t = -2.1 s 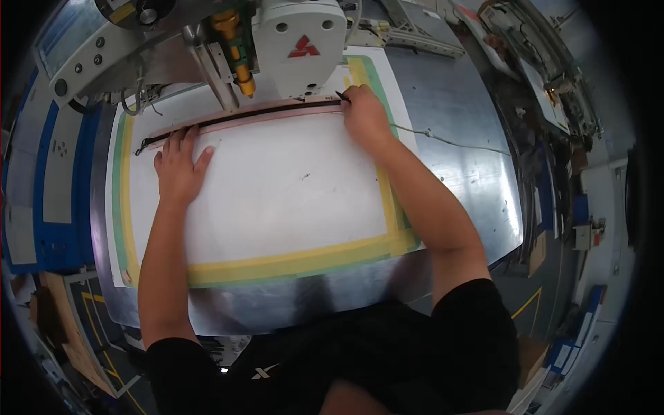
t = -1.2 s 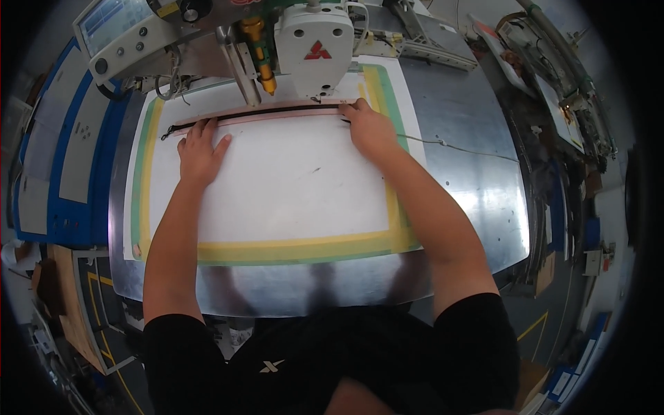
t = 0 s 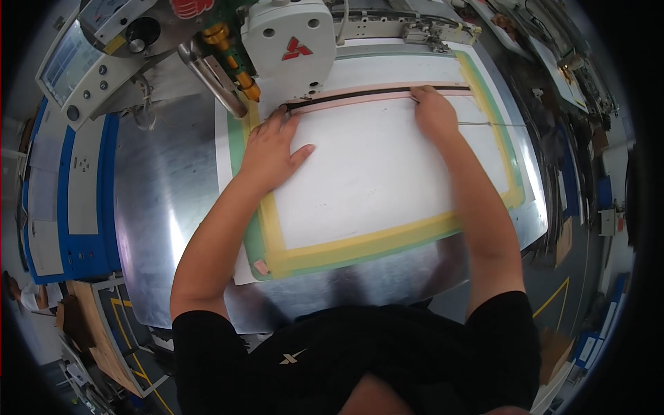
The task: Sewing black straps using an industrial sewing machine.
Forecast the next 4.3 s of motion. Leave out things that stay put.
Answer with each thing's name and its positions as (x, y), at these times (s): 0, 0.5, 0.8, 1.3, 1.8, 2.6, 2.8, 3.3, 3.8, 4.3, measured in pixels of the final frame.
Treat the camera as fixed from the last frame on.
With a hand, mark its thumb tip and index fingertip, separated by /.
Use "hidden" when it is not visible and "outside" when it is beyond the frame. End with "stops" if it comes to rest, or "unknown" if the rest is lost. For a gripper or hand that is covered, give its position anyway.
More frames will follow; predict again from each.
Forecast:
single black strap with metal clasp: (376, 91) (387, 91) (387, 90) (390, 89) (383, 90) (385, 90) (384, 90) (384, 89) (381, 91) (371, 92)
thread snips on a string: (416, 102) (351, 107) (335, 114) (329, 114) (330, 113) (334, 115) (333, 116) (334, 114) (352, 113) (337, 115)
left hand: (308, 147)/(298, 112) (313, 136)/(300, 108) (302, 130)/(293, 107) (310, 127)/(297, 102) stops
right hand: (423, 101)/(414, 92) (360, 107)/(355, 106) (345, 113)/(339, 110) (339, 113)/(323, 106) (342, 110)/(323, 100) (344, 113)/(326, 101) (344, 114)/(327, 102) (346, 113)/(327, 101) (362, 111)/(343, 99) (349, 114)/(330, 102)

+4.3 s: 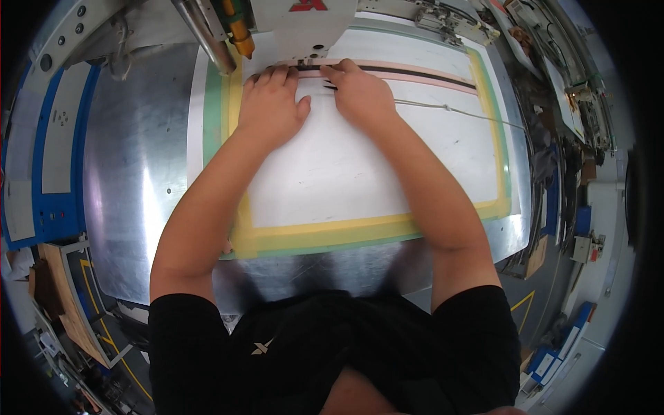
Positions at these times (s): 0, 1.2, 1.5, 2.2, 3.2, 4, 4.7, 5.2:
single black strap with metal clasp: (376, 68) (321, 68) (311, 69) (288, 70) (238, 78) (213, 82) (211, 86) (203, 89)
thread snips on a string: (333, 86) (353, 88) (350, 90) (395, 89) (352, 89) (335, 93) (337, 99) (344, 98)
left hand: (304, 98)/(295, 70) (305, 101)/(292, 68) (296, 104)/(284, 71) (291, 106)/(272, 75) (312, 107)/(295, 72) (291, 107)/(279, 71) (137, 112)/(131, 109) (106, 102)/(102, 119)
right hand: (346, 87)/(327, 71) (363, 89)/(348, 71) (364, 90)/(345, 73) (408, 92)/(392, 78) (365, 89)/(355, 81) (343, 101)/(331, 83) (341, 103)/(334, 86) (344, 103)/(339, 83)

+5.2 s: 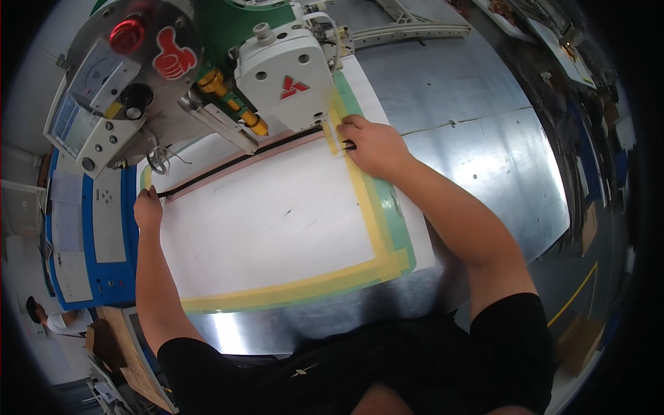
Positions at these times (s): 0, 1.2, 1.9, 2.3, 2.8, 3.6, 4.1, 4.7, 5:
single black strap with metal clasp: (234, 162) (244, 237) (224, 262) (254, 312) (124, 397) hidden hidden hidden hidden
thread snips on a string: (351, 145) (310, 145) (303, 208) (321, 291) (311, 217) (315, 207) (320, 207) (326, 200) (328, 199)
left hand: (151, 185)/(150, 199) (173, 314)/(183, 320) (189, 307)/(176, 300) (249, 307)/(233, 295) (100, 411)/(93, 401) (196, 365)/(190, 363) (238, 366)/(234, 363) (252, 376)/(247, 369) (252, 379)/(249, 369)
right hand: (352, 150)/(343, 133) (322, 153)/(314, 146) (305, 214)/(304, 206) (317, 314)/(319, 297) (298, 228)/(306, 231) (304, 215)/(310, 219) (308, 210)/(313, 216) (314, 200)/(318, 208) (317, 198)/(320, 206)

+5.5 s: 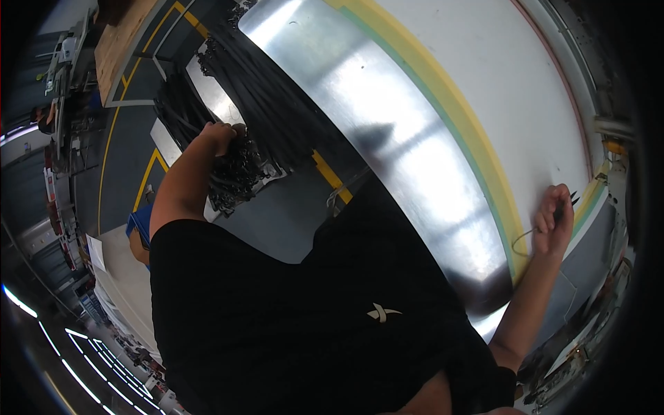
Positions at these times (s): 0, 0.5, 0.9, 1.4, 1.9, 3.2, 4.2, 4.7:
bundle of black straps with metal clasps: (213, 120) (211, 118) (210, 119) (200, 121) (174, 86) (584, 260) (580, 260) (609, 198)
thread snips on a string: (566, 205) (566, 205) (566, 205) (565, 204) (563, 202) (575, 273) hidden hidden
left hand: (218, 150)/(233, 139) (217, 150)/(228, 142) (221, 153)/(226, 140) (198, 134)/(210, 125) (159, 73)/(153, 54) (608, 258)/(620, 208) (586, 256)/(587, 241) unknown
right hand: (566, 196)/(556, 195) (567, 197)/(556, 196) (566, 196)/(556, 196) (565, 195)/(556, 194) (563, 192)/(553, 191) (567, 256)/(561, 247) unknown

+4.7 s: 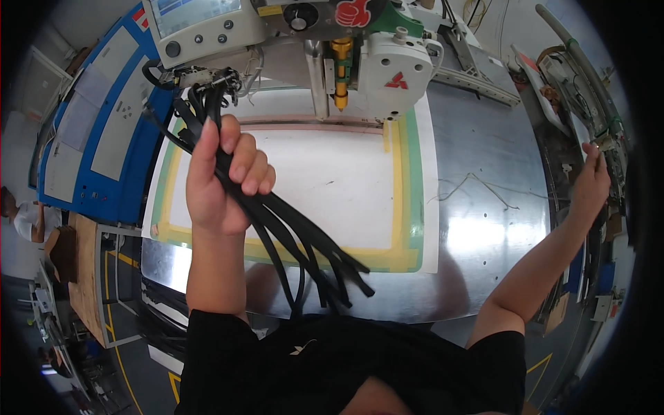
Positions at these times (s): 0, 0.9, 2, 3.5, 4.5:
bundle of black straps with metal clasps: (261, 213) (295, 201) (283, 221) (309, 216) (294, 215)
thread snips on a string: (599, 150) hidden hidden hidden (399, 251)
left hand: (206, 119)/(227, 143) (126, 111)/(134, 123) (208, 171)/(212, 182) (200, 194)/(201, 183) (344, 247)/(352, 203)
right hand: (584, 142)/(581, 144) (391, 256)/(394, 252) (319, 268)/(316, 198) (400, 235)/(403, 220) (414, 218)/(400, 207)

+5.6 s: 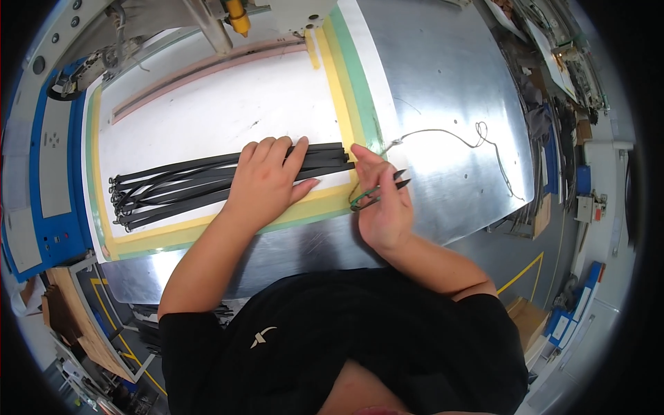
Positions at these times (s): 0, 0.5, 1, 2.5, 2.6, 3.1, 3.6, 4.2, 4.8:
bundle of black straps with metal clasps: (228, 178) (220, 184) (206, 179) (243, 165) (258, 162) (326, 148) (386, 146) (342, 141) (300, 151)
thread snips on a string: (382, 189) (360, 170) hidden hidden hidden hidden hidden hidden hidden
left hand: (311, 182)/(303, 142) (308, 182)/(304, 144) (192, 192)/(164, 148) (150, 189)/(144, 165) (159, 186)/(153, 162) (211, 175)/(200, 145) (282, 178)/(270, 134) (228, 186)/(228, 151) (210, 200)/(204, 185)
right hand: (391, 163)/(370, 183) (364, 146)/(348, 156) (311, 184)/(305, 146) (336, 165)/(338, 136) (357, 162)/(359, 133) unknown

